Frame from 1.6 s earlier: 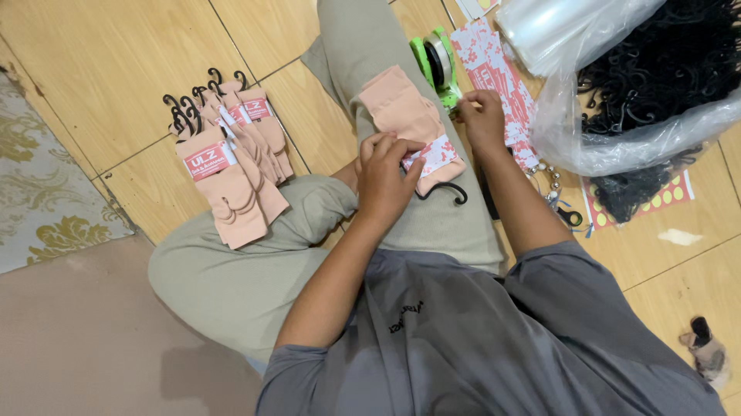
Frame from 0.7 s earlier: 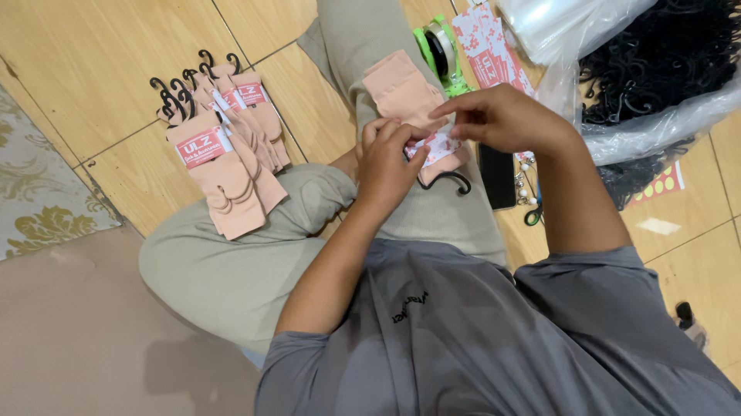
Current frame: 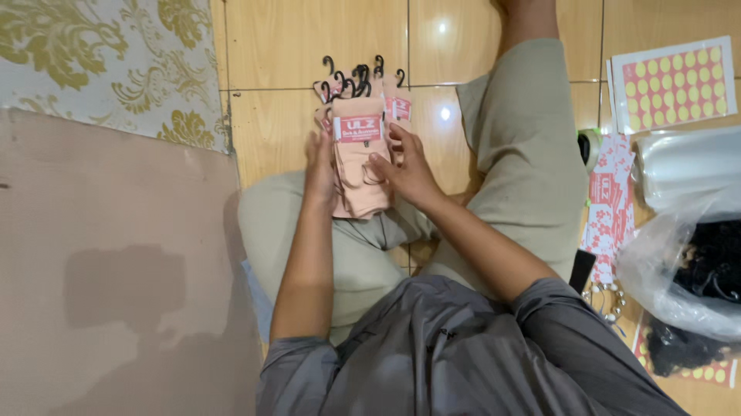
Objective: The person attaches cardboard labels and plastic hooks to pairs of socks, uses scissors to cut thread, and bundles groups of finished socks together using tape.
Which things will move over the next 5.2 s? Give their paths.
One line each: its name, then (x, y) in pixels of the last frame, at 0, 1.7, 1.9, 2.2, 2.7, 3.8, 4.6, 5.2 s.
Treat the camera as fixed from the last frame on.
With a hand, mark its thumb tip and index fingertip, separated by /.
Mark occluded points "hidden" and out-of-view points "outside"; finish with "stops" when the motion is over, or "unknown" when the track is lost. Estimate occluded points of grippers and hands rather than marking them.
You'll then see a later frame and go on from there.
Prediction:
stack of labeled peach socks: (361, 148) outside outside stops
bundle of unlabeled peach socks: hidden hidden hidden (460, 105) (434, 109) (431, 119) (421, 127) (413, 108)
black-handled scissors: (674, 342) (674, 342) (674, 342) (674, 342) (613, 338) (664, 358) (477, 244) (449, 199)
left hand: (325, 126)/(313, 131) outside (517, 35)/(501, 3) (443, 100)/(408, 79) (446, 166)/(444, 129) (432, 175)/(433, 149) (455, 199)/(465, 201) (435, 175)/(431, 169)

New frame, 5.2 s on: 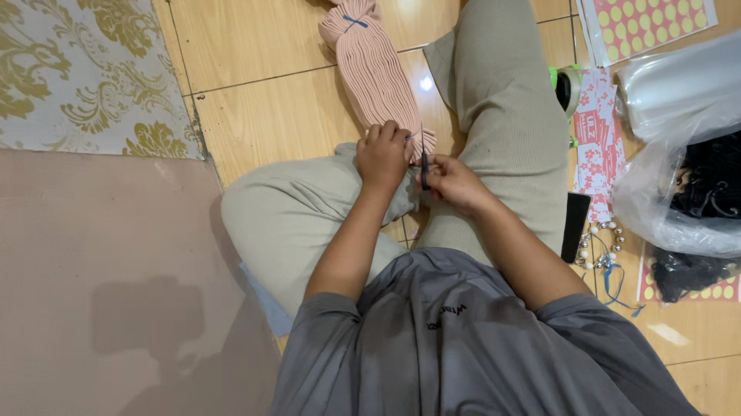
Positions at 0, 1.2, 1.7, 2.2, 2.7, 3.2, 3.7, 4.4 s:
black-handled scissors: (424, 164) (415, 162) (404, 94) (366, 30) (361, 37) (355, 2) (516, 202) (629, 280)
blue string tie: hidden hidden (345, 102) (341, 36) (339, 41) (334, 53) (482, 202) hidden
blue string tie: (355, 22) (355, 22) (355, 22) (352, 31) (368, 7) (347, 32) (497, 175) hidden
left hand: (411, 144)/(407, 138) (394, 141)/(392, 144) (362, 87)/(352, 77) (349, 34)/(340, 31) (353, 36)/(335, 36) (334, 41)/(335, 32) (510, 201)/(499, 144) (427, 161)/(409, 130)
right hand: (415, 179)/(415, 168) (408, 168)/(409, 170) (405, 111)/(397, 104) (365, 54)/(367, 63) (370, 57)/(366, 52) (369, 14)/(355, 3) (481, 214)/(492, 191) (608, 288)/(639, 278)

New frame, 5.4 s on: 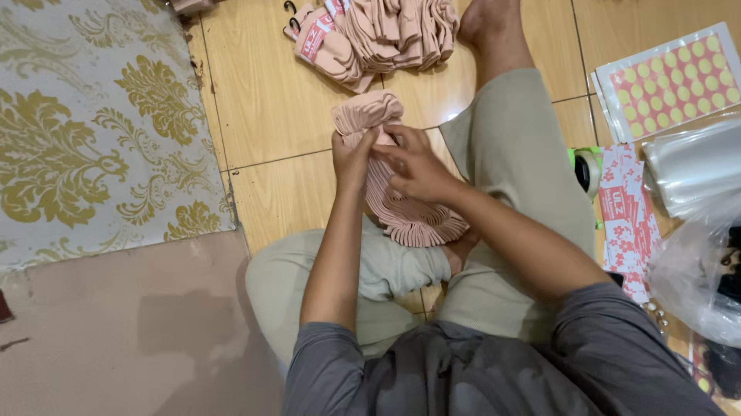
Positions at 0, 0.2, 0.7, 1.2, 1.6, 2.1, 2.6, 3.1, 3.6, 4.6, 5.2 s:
bundle of unlabeled peach socks: (394, 173) (422, 198) (443, 147) (427, 160) (430, 161) (436, 162) stops
peach split-toe sock pair: hidden hidden hidden (429, 156) (433, 153) (564, 269) (536, 286) (547, 292) (560, 300) (551, 299) (552, 294)
black plastic hook: hidden hidden hidden hidden hidden hidden hidden hidden (725, 217) (564, 227) (564, 227)
left hand: (390, 131)/(355, 123) (425, 225)/(384, 153) (435, 228)/(396, 169) (423, 226)/(400, 178) (429, 228)/(441, 195) (543, 313)/(560, 320) (564, 265)/(564, 253) (565, 269)/(574, 256) (568, 297)/(551, 249) (559, 301)/(570, 268) (599, 319)/(597, 265)
right hand: (389, 180)/(382, 143) (421, 219)/(449, 128) (446, 88)/(479, 40) (444, 90)/(446, 80) (445, 112)/(447, 105) (610, 198)/(621, 186) outside (723, 259)/(730, 269) (739, 238)/outside (613, 217)/(606, 205) (620, 234)/(635, 234)

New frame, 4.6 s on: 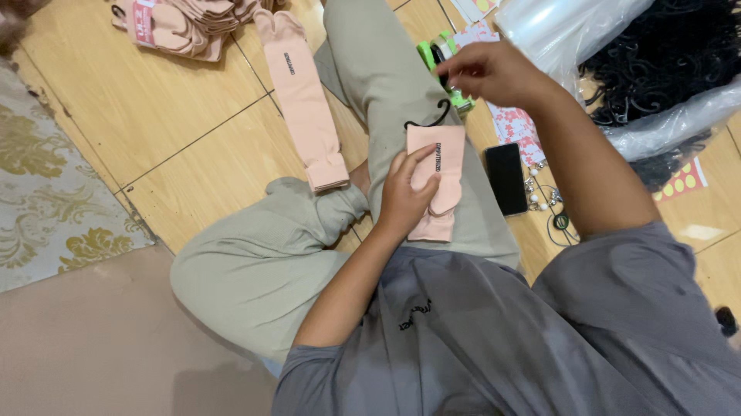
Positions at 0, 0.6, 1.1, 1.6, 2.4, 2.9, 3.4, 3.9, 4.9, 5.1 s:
peach split-toe sock pair: (434, 181) (434, 178) (438, 169) (448, 166) (423, 125) (422, 122) (423, 122) (415, 126) stops
black plastic hook: (431, 117) (431, 117) (431, 117) (440, 144) (454, 185) (450, 178) (461, 182) (454, 192) (456, 186) (456, 181)
pink floral cardboard label: hidden (504, 99) (424, 150) (443, 158) (469, 135) (469, 132) (475, 131) (434, 165) (435, 159) (436, 155)
left hand: (437, 180)/(432, 145) (472, 181)/(455, 134) (488, 207)/(496, 198) (429, 153)/(416, 143) (429, 174)/(448, 159) (429, 172)/(450, 155) (428, 173)/(449, 157) (425, 157)/(427, 150) (421, 158)/(427, 141) (415, 171)/(424, 134)
right hand: (460, 87)/(449, 78) (501, 109)/(511, 104) (475, 146)/(469, 124) (473, 145)/(478, 130) (470, 172)/(473, 169) (455, 172)/(459, 172) (485, 130)/(486, 135) (442, 163)/(455, 149) (446, 148)/(448, 126) (457, 115)/(467, 97)

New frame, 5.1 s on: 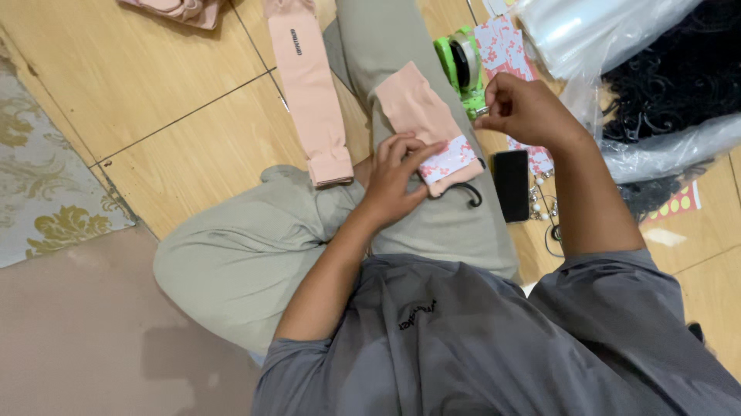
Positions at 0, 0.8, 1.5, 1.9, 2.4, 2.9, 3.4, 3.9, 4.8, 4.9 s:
bundle of unlabeled peach socks: (308, 87) (316, 110) (312, 84) stops
peach split-toe sock pair: (426, 127) (270, 125) stops
black plastic hook: (465, 191) (246, 72) stops
pink floral cardboard label: (446, 159) (259, 101) stops
peach split-toe sock pair: hidden (289, 82) (446, 185) (443, 184) (453, 187) (443, 188) (443, 191) (452, 195) (452, 127) (450, 133)
black plastic hook: hidden hidden hidden hidden (438, 87) (451, 119) (451, 119) (451, 119) (458, 199) (472, 204)
pink floral cardboard label: hidden hidden hidden hidden hidden hidden (517, 92) (447, 160) (469, 164) (463, 170)
left hand: (429, 181)/(443, 144) (301, 122)/(307, 116) (448, 131)/(452, 133) (454, 159)/(448, 141) (462, 182)/(464, 161) (448, 194)/(435, 151) (483, 198)/(466, 147) (469, 187)/(465, 164) (442, 188)/(452, 184) (431, 181)/(440, 179)
right hand: (478, 125)/(491, 107) (310, 24)/(294, 20) (487, 194)/(487, 176) (595, 105)/(597, 105) (470, 93)/(475, 81) (502, 85)/(504, 75) (519, 108)/(530, 109) (485, 155)/(481, 128) (482, 171)/(479, 159) (464, 182)/(462, 167)

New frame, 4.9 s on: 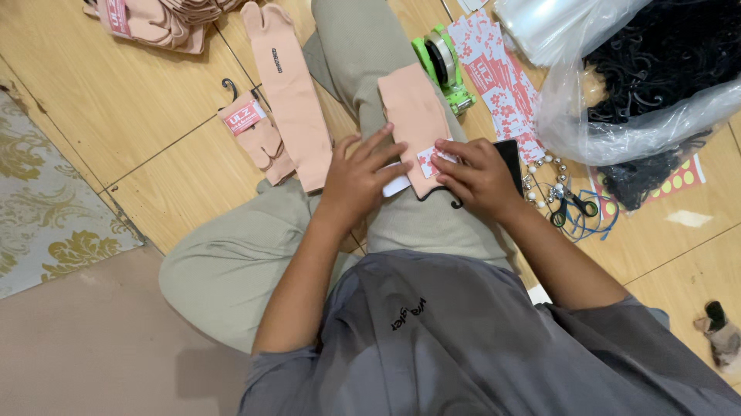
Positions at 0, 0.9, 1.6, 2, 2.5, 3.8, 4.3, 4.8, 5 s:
peach split-toe sock pair: (417, 127) (415, 130) (286, 157) (249, 134) (255, 142) stops
black plastic hook: (443, 194) (444, 193) (250, 115) (224, 82) (233, 86) stops
pink floral cardboard label: (433, 162) (432, 159) (284, 150) (242, 121) stops
peach split-toe sock pair: hidden hidden hidden (285, 82) (277, 121) (430, 185) stops
left hand: (402, 176)/(410, 173) (420, 166)/(423, 150) (253, 147)/(255, 124) (249, 140)/(212, 122) (304, 151)/(304, 146) (426, 156)/(428, 141) (428, 176)/(394, 149) (426, 177)/(391, 148) (425, 180)/(409, 146)
right hand: (435, 173)/(430, 159) (463, 118)/(461, 116) (308, 27)/(301, 20) (274, 17)/(278, 13) (291, 62)/(285, 63) (615, 70)/(617, 57) (646, 73)/(685, 52) (594, 92)/(588, 85) (593, 92)/(595, 90)

